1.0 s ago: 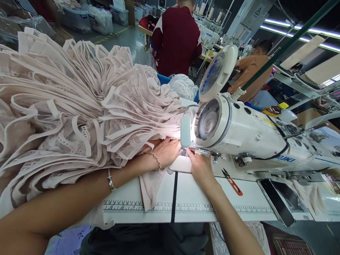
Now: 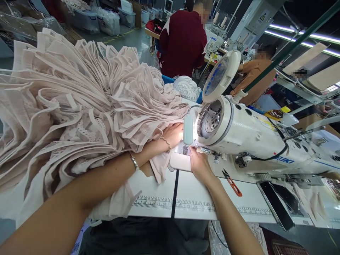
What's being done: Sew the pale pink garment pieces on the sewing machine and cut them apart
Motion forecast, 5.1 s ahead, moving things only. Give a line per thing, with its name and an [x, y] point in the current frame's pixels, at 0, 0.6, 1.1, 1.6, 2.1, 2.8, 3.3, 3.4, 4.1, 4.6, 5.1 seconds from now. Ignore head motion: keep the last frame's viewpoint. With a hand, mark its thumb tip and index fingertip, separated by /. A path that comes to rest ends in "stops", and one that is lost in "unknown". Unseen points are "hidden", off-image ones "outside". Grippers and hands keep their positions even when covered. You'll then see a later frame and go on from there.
pile of pale pink garment pieces: [96, 110] [99, 103] stops
pale pink garment piece: [159, 167] [163, 156] [168, 152] [174, 155] [176, 155] [176, 154] [174, 153] [174, 153] [182, 157] stops
left hand: [183, 134]/[185, 135] [155, 168]/[171, 166] [171, 156]/[179, 156] [180, 167]/[186, 161] [177, 162]/[184, 156] [178, 164]/[189, 161] [181, 165]/[187, 159] [181, 165]/[187, 160] [182, 158]/[181, 161] [185, 164]/[189, 159] [185, 162]/[190, 158]
right hand: [192, 153]/[187, 146] [221, 157]/[218, 156] [217, 160]/[213, 155] [198, 159]/[194, 159] [202, 162]/[197, 162] [191, 159]/[190, 159] [192, 157]/[190, 159] [192, 158]/[190, 160] [192, 160]/[186, 153] [197, 160]/[187, 150] [198, 159]/[187, 150]

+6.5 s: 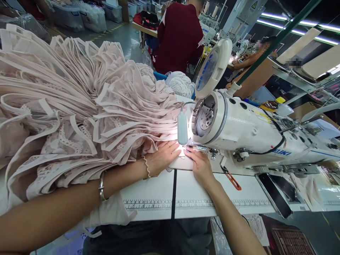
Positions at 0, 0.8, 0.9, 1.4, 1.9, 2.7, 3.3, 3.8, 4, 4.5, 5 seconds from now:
pile of pale pink garment pieces: [85, 106] [85, 106] [85, 106] [85, 106] [85, 106] [85, 106] [85, 106] [82, 113] [82, 113] [86, 111] [86, 111]
pale pink garment piece: [178, 154] [177, 158] [177, 158] [178, 158] [178, 157] [176, 154] [171, 147] [166, 143] [166, 141] stops
left hand: [174, 154]/[179, 153] [177, 156]/[180, 159] [178, 157]/[178, 159] [179, 155]/[178, 157] [178, 155]/[177, 159] [174, 157]/[179, 156] [177, 147]/[181, 152] [178, 148]/[182, 144] [177, 148]/[177, 151] [179, 150]/[181, 146] [178, 150]/[182, 144]
right hand: [195, 158]/[183, 152] [186, 158]/[186, 162] [185, 158]/[185, 163] [189, 159]/[184, 159] [191, 163]/[182, 160] [193, 161]/[182, 160] [193, 158]/[183, 153] [195, 157]/[186, 148] [195, 154]/[188, 146] [197, 157]/[187, 150] [196, 158]/[185, 147]

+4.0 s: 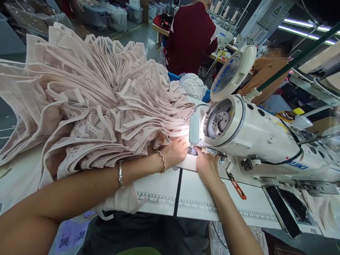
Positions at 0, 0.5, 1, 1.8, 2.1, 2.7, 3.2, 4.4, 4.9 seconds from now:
pile of pale pink garment pieces: [104, 105] [106, 103] [106, 103] [106, 103] [106, 103] hidden hidden [83, 123] [99, 118]
orange thread snips: [237, 186] [237, 186] [237, 186] [237, 186] [237, 186] [235, 181] [252, 192] [167, 180] [158, 194]
left hand: [185, 148]/[184, 151] [186, 150]/[189, 146] stops
right hand: [202, 157]/[195, 147] [204, 159]/[194, 151] [202, 161]/[191, 148] [202, 161]/[191, 147] [202, 160]/[191, 147] [230, 176]/[229, 173] [249, 190]/[253, 186] [163, 178]/[160, 179] [166, 197]/[157, 197]

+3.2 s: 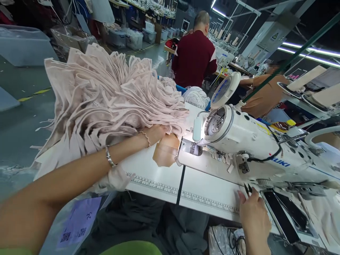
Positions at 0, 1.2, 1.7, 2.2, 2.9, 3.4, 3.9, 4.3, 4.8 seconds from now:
pile of pale pink garment pieces: hidden [116, 119] [127, 117] [140, 122] [132, 130] [128, 129] stops
orange thread snips: [249, 193] [172, 172] [163, 184] [137, 183] [125, 203] outside [75, 244] [90, 250] [105, 224]
right hand: [245, 190]/[251, 188] [169, 171]/[166, 173] [170, 189]/[163, 187] [140, 185]/[137, 180] [132, 199]/[124, 195] outside [84, 226]/[79, 242] [93, 245]/[93, 249] [107, 216]/[108, 224]

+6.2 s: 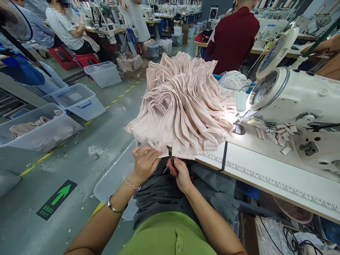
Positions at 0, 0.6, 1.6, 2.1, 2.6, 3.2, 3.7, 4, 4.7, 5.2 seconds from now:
orange thread snips: [173, 162] [183, 168] [177, 169] [180, 169] [185, 168] [190, 169] [192, 166] [212, 168] [212, 157] [199, 156]
left hand: [159, 153]/[162, 155] [172, 154]/[176, 155] [172, 152]/[170, 155] [174, 153]/[175, 153] [175, 154]/[176, 156] [180, 153]/[186, 151] [183, 153]/[189, 151] [191, 154]/[195, 157] [193, 154]/[201, 146] [191, 152]/[197, 144]
right hand: [174, 157]/[168, 166] [185, 164]/[178, 171] [180, 156]/[173, 166] [183, 162]/[178, 172] [185, 159]/[180, 166] [192, 162]/[185, 169] [194, 161]/[188, 171] [209, 167]/[206, 166] [210, 156]/[210, 159] [201, 157]/[201, 159]

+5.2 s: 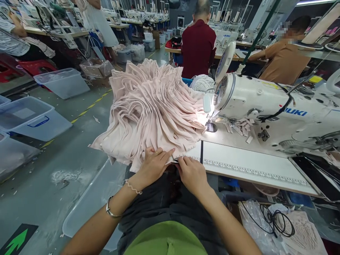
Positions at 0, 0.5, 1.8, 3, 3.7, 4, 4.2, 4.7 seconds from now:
orange thread snips: [178, 161] [190, 156] [193, 150] [197, 151] [196, 149] [195, 148] [198, 146] [191, 146]
left hand: [169, 158]/[174, 149] [171, 160]/[173, 157] [181, 151]/[178, 151] [179, 150]/[177, 152] [180, 148]/[182, 147] [181, 149]/[179, 150] [188, 146]/[187, 147] [183, 145]/[184, 145]
right hand: [180, 161]/[180, 163] [193, 155]/[192, 158] [196, 150]/[195, 151] [197, 152]/[198, 153] [198, 151]/[197, 150] [198, 149]/[197, 149] [201, 147]/[200, 147] [195, 148]/[195, 149]

